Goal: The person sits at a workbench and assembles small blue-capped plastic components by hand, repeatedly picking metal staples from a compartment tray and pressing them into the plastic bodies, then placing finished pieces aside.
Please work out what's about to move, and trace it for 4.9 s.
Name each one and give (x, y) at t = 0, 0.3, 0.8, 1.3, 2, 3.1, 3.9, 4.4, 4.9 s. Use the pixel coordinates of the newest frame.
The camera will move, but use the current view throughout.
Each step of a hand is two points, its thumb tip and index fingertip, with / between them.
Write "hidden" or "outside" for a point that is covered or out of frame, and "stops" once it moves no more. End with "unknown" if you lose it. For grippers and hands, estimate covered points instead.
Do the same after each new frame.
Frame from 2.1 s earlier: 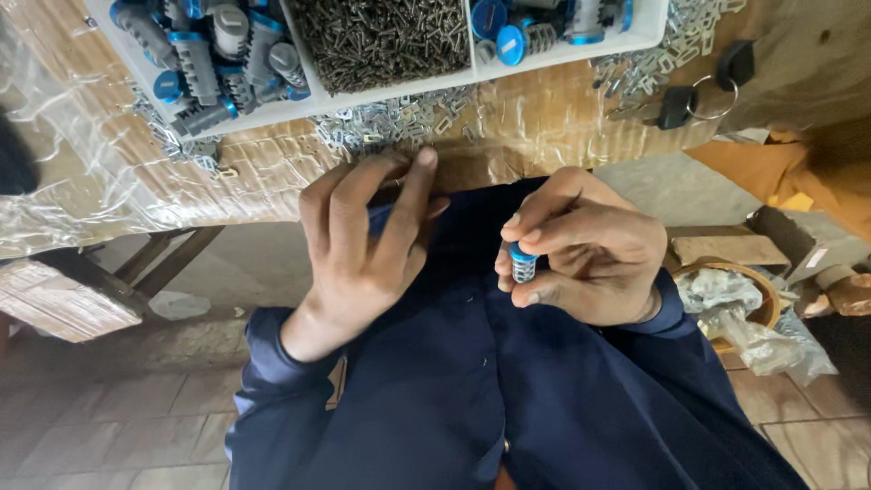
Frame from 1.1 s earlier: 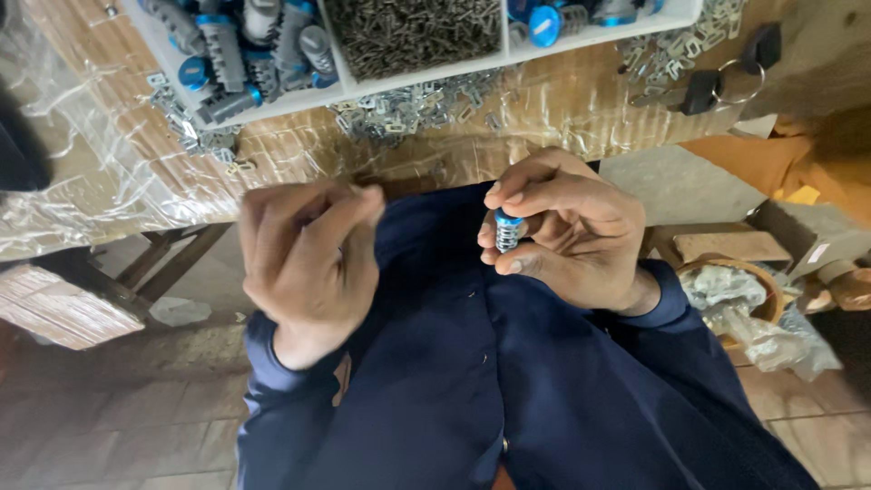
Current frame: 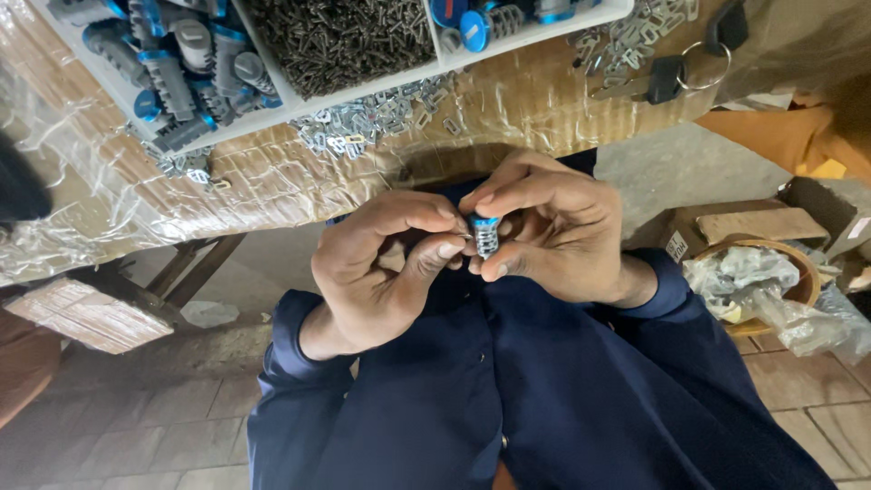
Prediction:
blue-capped grey lock cylinder: (485, 234) (494, 228) (462, 239) (448, 269) (495, 245) (496, 243) (607, 220) (582, 210) (613, 205)
left hand: (457, 241)/(447, 220) (425, 259)/(429, 251) (447, 248)/(440, 249) (453, 276)/(439, 265) (413, 200)/(392, 155) (497, 248)/(499, 241) (544, 150)/(541, 94) (434, 205)/(436, 208) (466, 171)/(475, 143)
right hand: (492, 265)/(486, 205) (498, 261)/(492, 200) (470, 269)/(460, 214) (468, 298)/(448, 248) (504, 276)/(489, 213) (503, 278)/(505, 220) (600, 252)/(610, 199) (570, 241)/(588, 179) (602, 247)/(629, 183)

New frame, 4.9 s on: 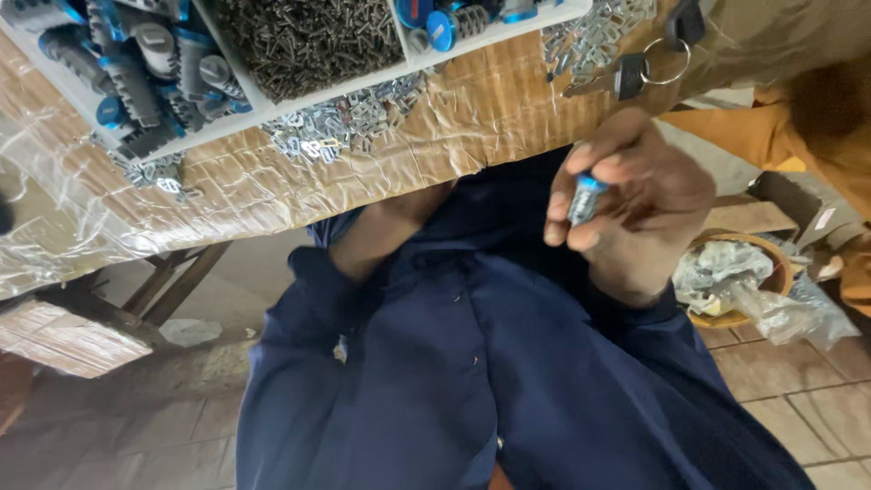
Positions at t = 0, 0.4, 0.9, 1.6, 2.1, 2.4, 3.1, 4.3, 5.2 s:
blue-capped grey lock cylinder: (585, 199) (499, 224) (442, 232) (384, 249) (431, 251) (426, 232) (430, 266) (417, 269) hidden
pair of black-headed keys on a ring: (659, 56) (659, 56) (659, 56) (659, 56) (659, 56) (659, 56) (659, 56) (338, 305) hidden
left hand: (445, 174)/(453, 146) (415, 191)/(421, 167) (366, 223)/(352, 230) (292, 214)/(234, 201) (318, 212)/(240, 166) (325, 249)/(306, 253) (425, 274)/(419, 264) (419, 305)/(392, 289) outside
right hand: (577, 240)/(600, 177) (499, 250)/(504, 191) (445, 260)/(439, 206) (395, 277)/(374, 223) (437, 280)/(424, 228) (433, 257)/(419, 201) (451, 282)/(426, 238) (436, 262)/(440, 220) outside

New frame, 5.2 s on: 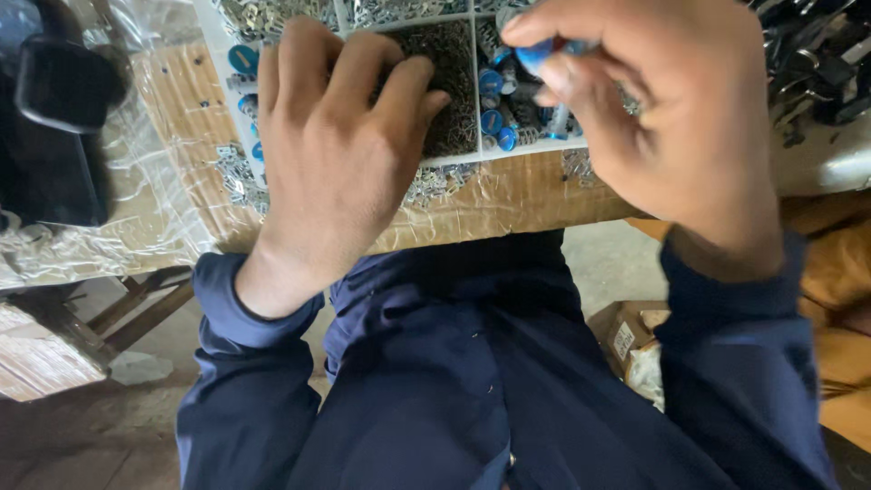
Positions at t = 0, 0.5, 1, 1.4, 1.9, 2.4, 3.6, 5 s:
blue-capped grey lock cylinder: (542, 54) (471, 74) (472, 75) (472, 81) (479, 71) (467, 91) (462, 98) (466, 100)
left hand: (428, 109)/(411, 82) (438, 92)/(414, 77) (425, 98)/(416, 75) (446, 97)/(422, 81) (428, 73)/(415, 40) (438, 111)/(422, 86) (429, 115)/(407, 98) (435, 126)/(406, 111)
right hand: (545, 66)/(521, 46) (468, 98)/(483, 20) (475, 100)/(494, 31) (479, 110)/(495, 41) (472, 109)/(493, 36) (474, 114)/(494, 46) (467, 120)/(485, 58) (458, 139)/(479, 72)

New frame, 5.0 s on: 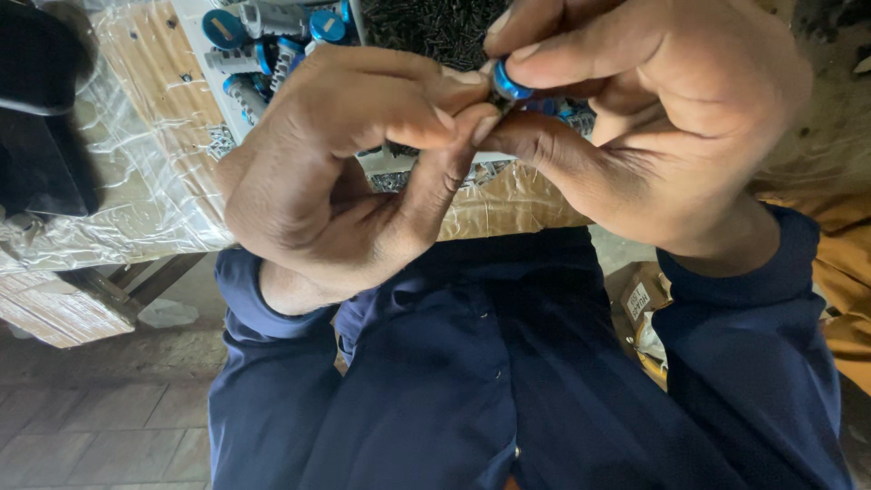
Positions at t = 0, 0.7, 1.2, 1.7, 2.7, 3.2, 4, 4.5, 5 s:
blue-capped grey lock cylinder: (509, 84) (515, 59) (514, 76) (507, 90) (532, 37) (522, 74) (533, 44) (527, 79) (519, 77)
left hand: (469, 122)/(433, 108) (500, 81)/(465, 59) (467, 107)/(424, 75) (464, 112)/(416, 76) (444, 75)/(456, 36) (469, 114)/(439, 95) (451, 78)/(458, 39) (477, 116)/(441, 94) (505, 99)/(460, 70)
right hand: (495, 131)/(532, 50) (527, 102)/(562, 43) (520, 106)/(542, 24) (512, 120)/(518, 54) (532, 117)/(562, 55) (514, 104)/(551, 34) (527, 104)/(578, 47) (519, 110)/(559, 30) (515, 96)/(543, 39)

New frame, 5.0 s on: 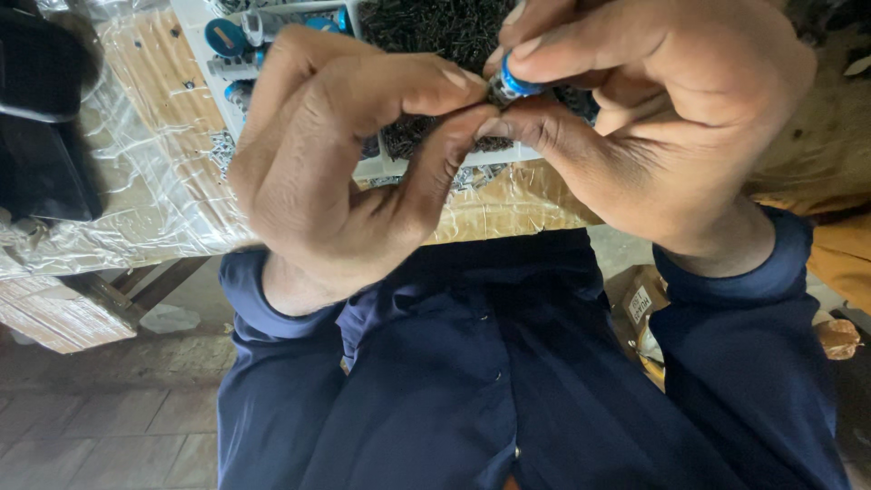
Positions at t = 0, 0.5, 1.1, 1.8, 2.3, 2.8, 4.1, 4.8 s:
blue-capped grey lock cylinder: (513, 82) (512, 58) (516, 91) (737, 198) (605, 257) (560, 270) (734, 191) (552, 290)
pair of black-headed keys on a ring: hidden hidden hidden hidden hidden outside (693, 170) (693, 170)
left hand: (499, 103)/(454, 76) (458, 83)/(445, 47) (480, 138)/(416, 110) (458, 281)/(499, 257) outside (723, 83)/outside (520, 220)/(542, 220) (386, 246)/(381, 225)
right hand: (510, 100)/(535, 45) (525, 102)/(556, 22) (497, 132)/(531, 57) (701, 227)/(791, 170) (589, 275)/(616, 246) (547, 292)/(569, 261) (706, 207)/(792, 153) (548, 318)/(558, 280)

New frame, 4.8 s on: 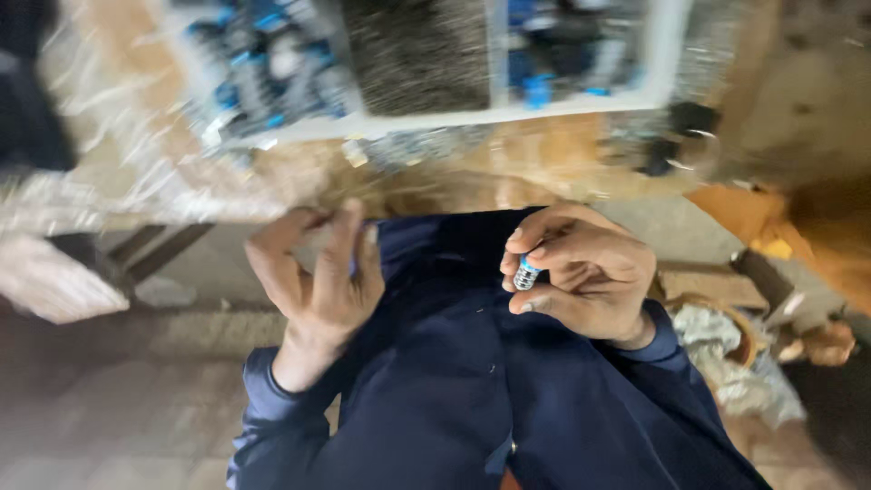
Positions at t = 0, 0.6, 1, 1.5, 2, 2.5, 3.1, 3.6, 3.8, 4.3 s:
blue-capped grey lock cylinder: (527, 272) (455, 262) (464, 253) (476, 282) (618, 275) (563, 263) (518, 251) (607, 270) (566, 260) (455, 281)
left hand: (360, 221)/(352, 197) (346, 244)/(342, 229) (418, 268)/(402, 272) (475, 293)/(476, 285) (574, 204)/(597, 148) (474, 233)/(484, 226) (502, 283)/(521, 267) (548, 204)/(542, 156) (492, 243)/(513, 223) (452, 297)/(457, 286)
right hand: (522, 301)/(533, 261) (448, 285)/(454, 245) (462, 279)/(469, 230) (490, 307)/(480, 267) (607, 296)/(632, 250) (555, 289)/(575, 239) (516, 281)/(525, 238) (591, 293)/(615, 255) (555, 281)/(578, 238) (463, 308)/(453, 266)

